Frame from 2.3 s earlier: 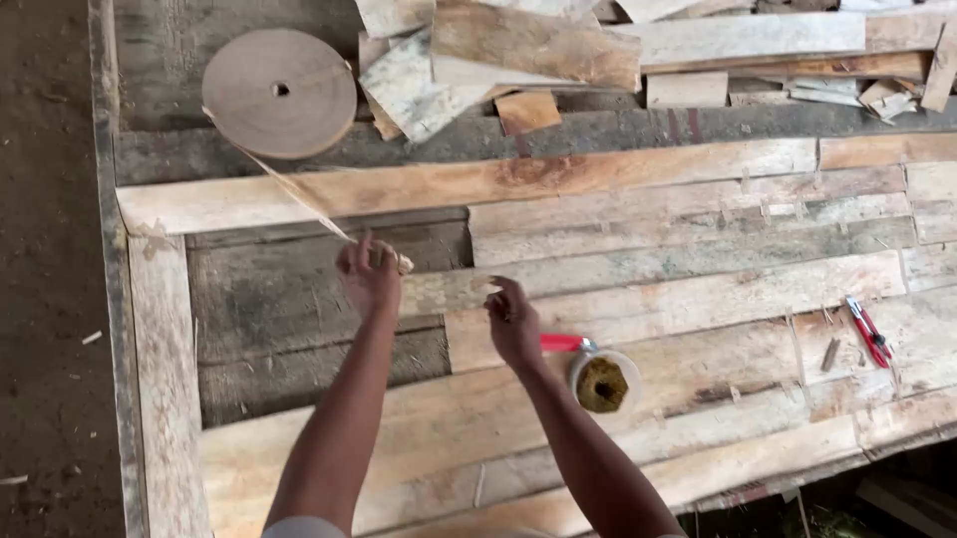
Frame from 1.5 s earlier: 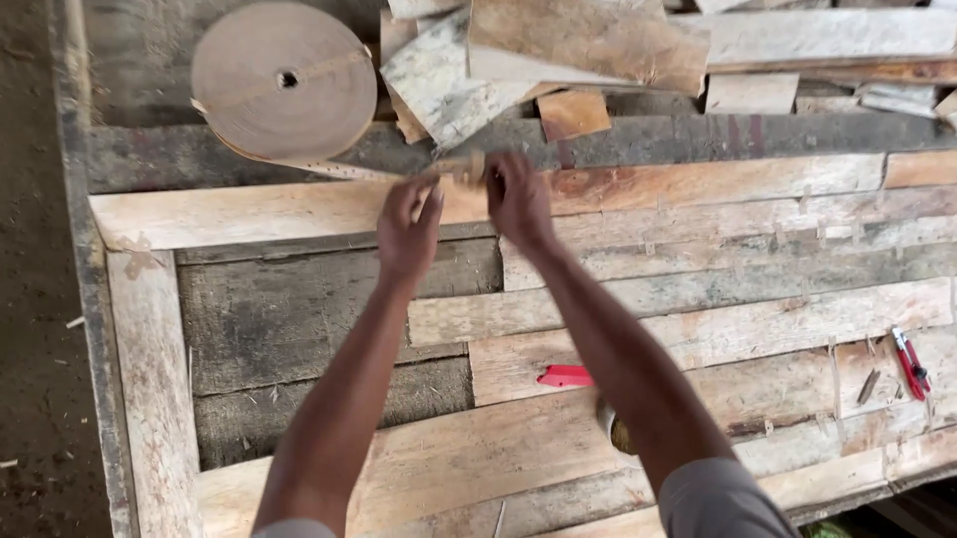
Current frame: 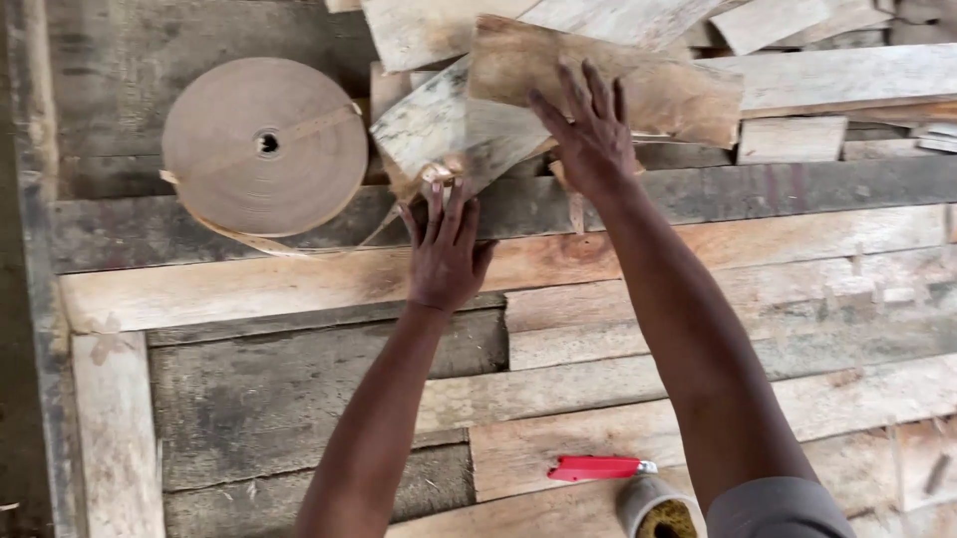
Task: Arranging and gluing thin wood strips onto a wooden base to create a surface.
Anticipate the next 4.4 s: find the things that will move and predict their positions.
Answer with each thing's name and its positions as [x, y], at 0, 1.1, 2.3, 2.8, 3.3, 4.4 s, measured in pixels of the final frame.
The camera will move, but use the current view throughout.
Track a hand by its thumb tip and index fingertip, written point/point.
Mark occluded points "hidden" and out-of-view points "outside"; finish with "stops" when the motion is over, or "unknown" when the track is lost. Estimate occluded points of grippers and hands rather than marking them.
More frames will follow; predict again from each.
wide whitish veneer sheet: [486, 97] [524, 69] [456, 282] [385, 308] [373, 317] [345, 317]
brown veneer strip with notch: [606, 82] [673, 125] stops
perforated paper tape end: [396, 212] [370, 169] [388, 196] stops
left hand: [497, 241]/[475, 200] [443, 198]/[430, 174] [332, 374]/[338, 347] [253, 411]/[267, 411] [254, 414]/[263, 422] [247, 418]/[255, 425]
right hand: [584, 139]/[529, 90] [523, 131]/[521, 143] [572, 285]/[557, 262] [450, 277]/[426, 265] [440, 288]/[425, 276] [510, 387]/[489, 303]

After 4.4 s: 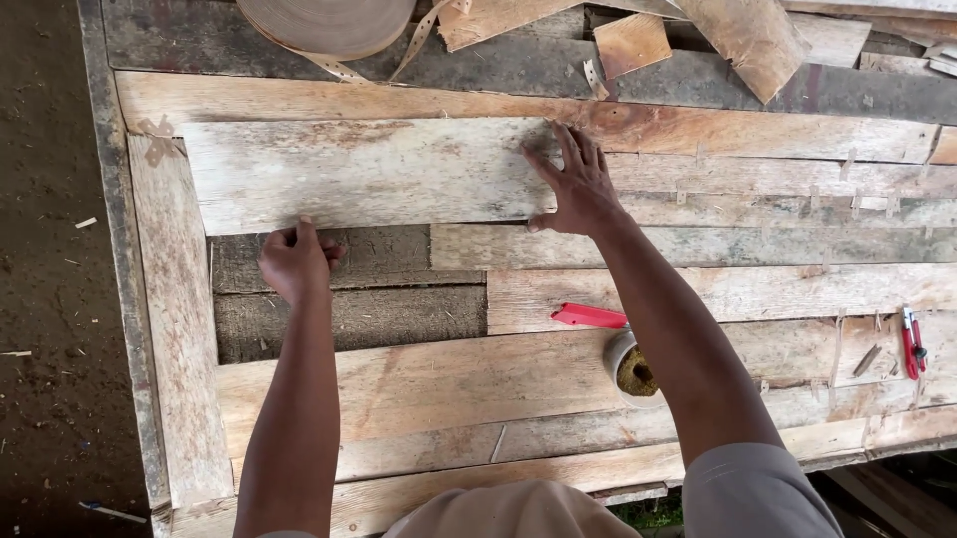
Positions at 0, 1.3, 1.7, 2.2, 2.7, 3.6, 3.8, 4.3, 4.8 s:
wide whitish veneer sheet: [374, 173] outside outside outside stops
brown veneer strip with notch: [748, 39] outside outside outside [515, 111] [559, 120] stops
long tan veneer strip: [505, 15] [505, 15] [505, 15] [505, 15] outside [704, 161] [571, 213] [346, 293] [354, 295]
left hand: [303, 222]/[308, 232] outside outside [582, 22]/[594, 7] [494, 107]/[480, 118] [522, 177]/[540, 178] [448, 268]/[454, 262] [207, 347]/[214, 346] [219, 335]/[222, 335]
right hand: [531, 231]/[523, 149] [746, 78]/[797, 35] [723, 72]/outside [742, 102]/[784, 15] outside [711, 204]/[727, 201] [571, 264]/[581, 261] [517, 304]/[531, 286] [504, 321]/[514, 304]

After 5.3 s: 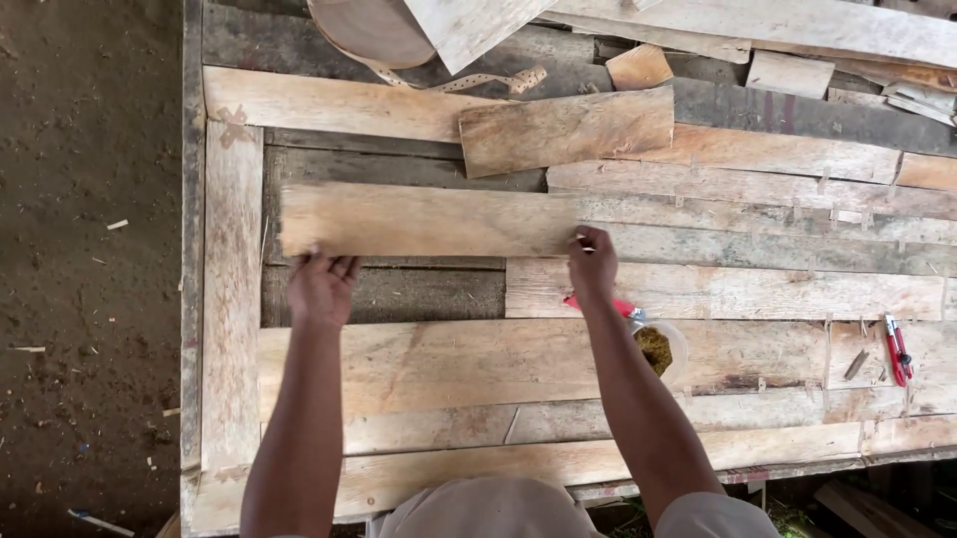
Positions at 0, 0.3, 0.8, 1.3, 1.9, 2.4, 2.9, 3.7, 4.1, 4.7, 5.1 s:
brown veneer strip with notch: [567, 131] [567, 131] [566, 122] [541, 130] [391, 258] [380, 294] stops
long tan veneer strip: [434, 221] [543, 200] [609, 213] stops
left hand: [318, 248]/[315, 242] [445, 219]/[445, 220] [475, 150]/[443, 134] [441, 141]/[448, 146] [265, 272]/[263, 258] [268, 314]/[257, 294] [306, 306]/[287, 291] [427, 303]/[399, 254] [421, 305]/[396, 254] [429, 310]/[399, 254] [429, 311]/[399, 252]
right hand: [574, 241]/[581, 230] [661, 213]/[674, 216] [584, 144]/[589, 89] [591, 138]/[621, 76] [519, 255]/[530, 243] [496, 324]/[491, 299] [491, 320]/[487, 302] [501, 318]/[503, 300] [501, 318]/[503, 303] [502, 322]/[503, 307] [501, 315]/[500, 314]

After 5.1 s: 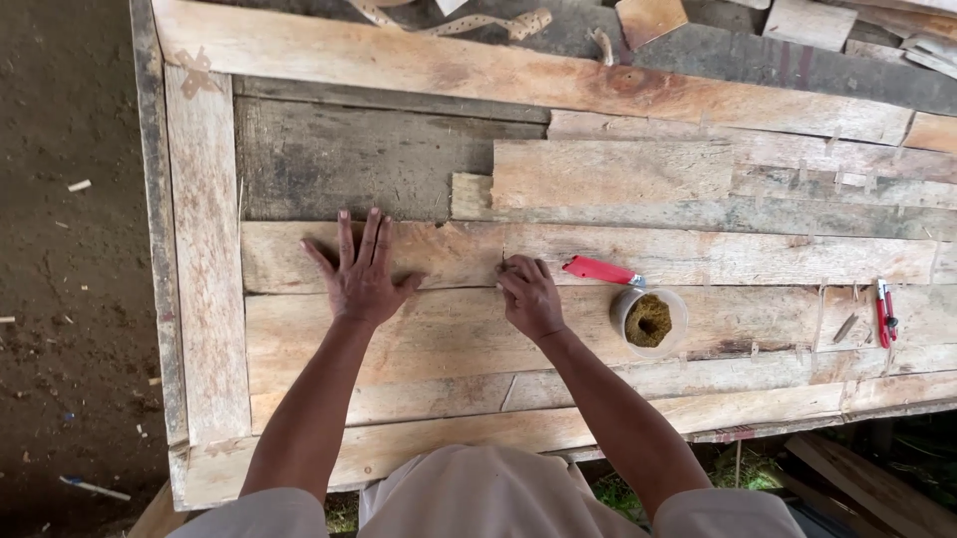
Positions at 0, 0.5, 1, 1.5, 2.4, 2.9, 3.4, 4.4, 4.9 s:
long tan veneer strip: [612, 175] [612, 175] [612, 175] [612, 175] [609, 186] [459, 144] [377, 129] [435, 124] [402, 128]
left hand: [422, 276]/[389, 214] [412, 266]/[388, 213] [413, 272]/[387, 216] [463, 204]/[450, 167] [501, 201]/[507, 191] [304, 163]/[305, 151] [259, 155]/[247, 131] [567, 174]/[557, 107] [530, 149]/[531, 113]
right hand: [498, 281]/[497, 279] [499, 280]/[501, 272] [496, 282]/[502, 277] [572, 211]/[584, 194] [725, 220]/[689, 197] [609, 162]/[610, 160] [538, 164]/[558, 127] [541, 200]/[557, 160] [520, 190]/[532, 135]

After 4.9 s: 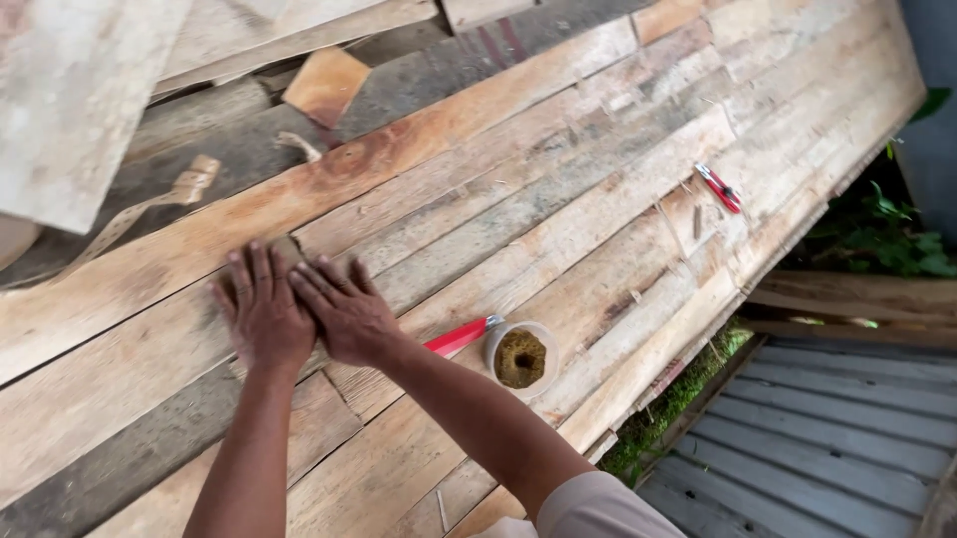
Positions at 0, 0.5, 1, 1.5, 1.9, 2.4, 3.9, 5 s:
long tan veneer strip: [135, 366] [107, 383] [102, 383] [113, 381] [118, 385] [110, 376] [129, 371] [124, 372]
left hand: [298, 286]/[276, 250] [262, 306]/[212, 268] [273, 317]/[221, 272] [285, 320]/[231, 276] [277, 326]/[230, 263] [193, 278]/[177, 267] [45, 450]/[81, 467] [216, 334]/[149, 299]
right hand: [318, 327]/[288, 275] [325, 305]/[306, 257] [323, 296]/[308, 260] [327, 297]/[312, 261] [341, 290]/[315, 266] [345, 292]/[319, 264] [321, 316]/[317, 302] [321, 305]/[328, 283]

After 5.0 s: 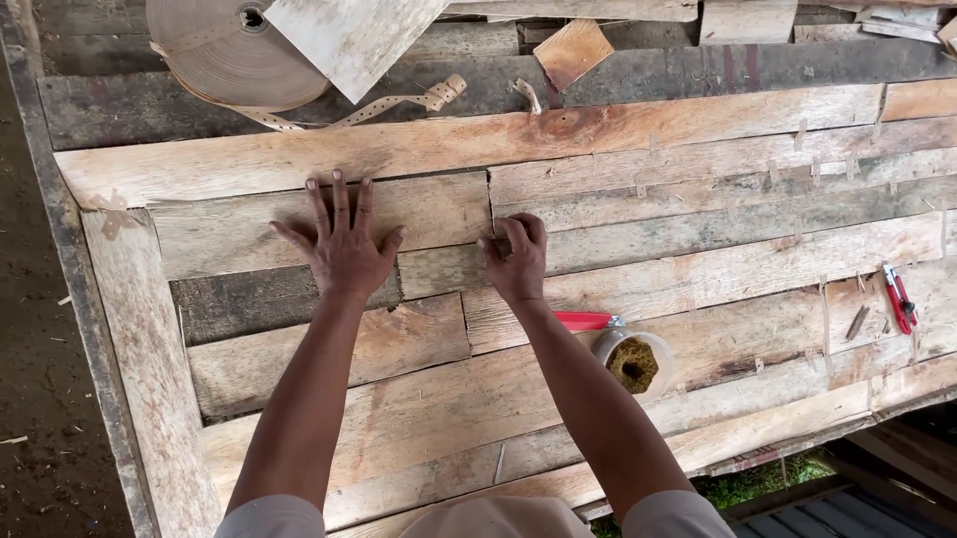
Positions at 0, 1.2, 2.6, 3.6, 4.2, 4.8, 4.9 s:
left hand: [400, 225]/[367, 174] [400, 223]/[368, 176] [234, 221]/[179, 206] [236, 220]/[175, 209] [399, 242]/[373, 192] stops

